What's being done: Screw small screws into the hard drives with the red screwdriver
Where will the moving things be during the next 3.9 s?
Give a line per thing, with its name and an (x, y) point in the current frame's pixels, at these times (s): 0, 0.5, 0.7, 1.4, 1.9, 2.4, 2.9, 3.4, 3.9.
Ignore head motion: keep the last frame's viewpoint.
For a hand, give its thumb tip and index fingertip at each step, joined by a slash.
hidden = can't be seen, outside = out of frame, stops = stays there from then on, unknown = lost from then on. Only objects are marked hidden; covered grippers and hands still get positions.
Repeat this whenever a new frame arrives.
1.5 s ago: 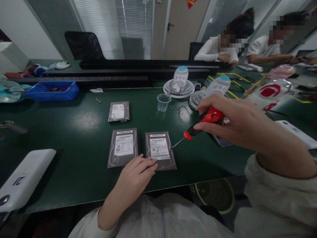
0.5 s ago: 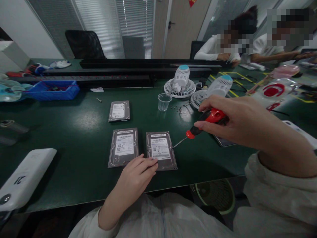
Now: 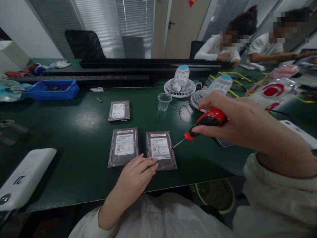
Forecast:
right hand: (192, 126)/(197, 111) (195, 126)/(202, 122) (196, 125)/(197, 113) (199, 130)/(192, 113) (194, 127)/(191, 112) (188, 125)/(194, 115) (188, 126)/(192, 117) (190, 124)/(195, 115) (191, 124)/(197, 114)

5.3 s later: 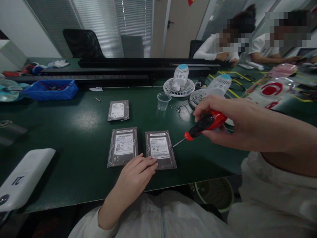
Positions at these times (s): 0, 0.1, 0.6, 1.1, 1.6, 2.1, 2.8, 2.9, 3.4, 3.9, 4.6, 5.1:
red and black screwdriver: (200, 126) (202, 126) (204, 128) (212, 118) (191, 141) stops
hard drive with white label: (160, 149) (160, 149) (160, 149) (160, 149) (160, 149) (160, 149) (160, 149) (160, 149) (160, 149) (161, 141) stops
small screw: hidden hidden hidden hidden hidden hidden hidden (180, 111) (182, 128) (178, 157) (176, 157) (174, 156)
left hand: (153, 170)/(158, 166) (153, 170)/(158, 166) (153, 169)/(158, 166) (153, 169)/(158, 166) (153, 169)/(158, 165) (153, 169)/(159, 165) (153, 168)/(158, 165) (153, 168)/(158, 165) (154, 169)/(159, 164) (156, 157)/(161, 153) stops
right hand: (203, 126)/(197, 119) (198, 123)/(201, 119) (203, 131)/(208, 123) (215, 118)/(223, 116) (190, 146)/(197, 148) (190, 127)/(193, 126) (178, 113)/(180, 109) (178, 112)/(180, 110) (179, 126)/(184, 127) (176, 157)/(179, 157) (176, 155)/(176, 158) (175, 156)/(175, 159)

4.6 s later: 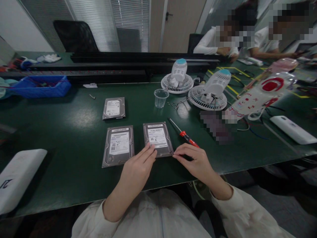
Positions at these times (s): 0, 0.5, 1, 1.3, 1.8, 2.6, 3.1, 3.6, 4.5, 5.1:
red and black screwdriver: (187, 137) (187, 137) (187, 137) (187, 137) (187, 137) (187, 137) (187, 137) (187, 137) (254, 118) (213, 133)
right hand: (173, 154)/(173, 157) (172, 155)/(172, 158) (174, 155)/(172, 158) (174, 154)/(172, 155) (174, 154)/(172, 156) (176, 154)/(171, 157) (176, 156)/(171, 158) (187, 150)/(185, 148) (258, 121)/(300, 93) (218, 137)/(222, 120)

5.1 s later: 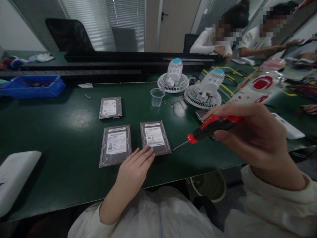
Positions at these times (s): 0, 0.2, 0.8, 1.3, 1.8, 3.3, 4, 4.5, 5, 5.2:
red and black screwdriver: (206, 129) (205, 129) (198, 127) (195, 127) (194, 122) (196, 125) (196, 122) (193, 124) stops
right hand: (211, 133)/(213, 116) (209, 133)/(211, 117) (205, 131)/(197, 112) (192, 128)/(183, 104) (187, 124)/(185, 109) (189, 125)/(189, 110) (201, 120)/(185, 103) (191, 126)/(187, 110) (188, 125)/(186, 112) (198, 128)/(180, 111)

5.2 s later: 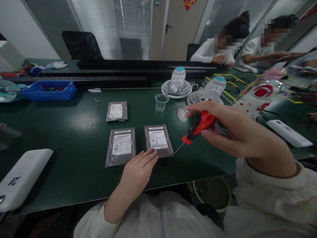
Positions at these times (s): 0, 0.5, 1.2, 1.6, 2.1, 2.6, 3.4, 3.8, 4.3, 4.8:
right hand: (200, 131)/(184, 116) (191, 130)/(192, 113) (200, 133)/(192, 119) (197, 134)/(192, 119) (194, 132)/(193, 118) (193, 131)/(194, 118) (201, 134)/(191, 116) (194, 133)/(193, 118) stops

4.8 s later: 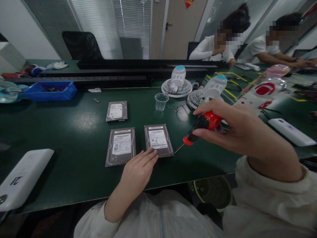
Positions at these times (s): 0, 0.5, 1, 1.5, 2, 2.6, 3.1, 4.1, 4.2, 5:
right hand: (191, 132)/(194, 118) (194, 132)/(197, 122) (195, 133)/(193, 117) (202, 129)/(191, 115) (197, 133)/(189, 120) (198, 132)/(193, 118) (195, 134)/(195, 117) (192, 133)/(194, 119) (191, 133)/(195, 119) (190, 132)/(189, 113)

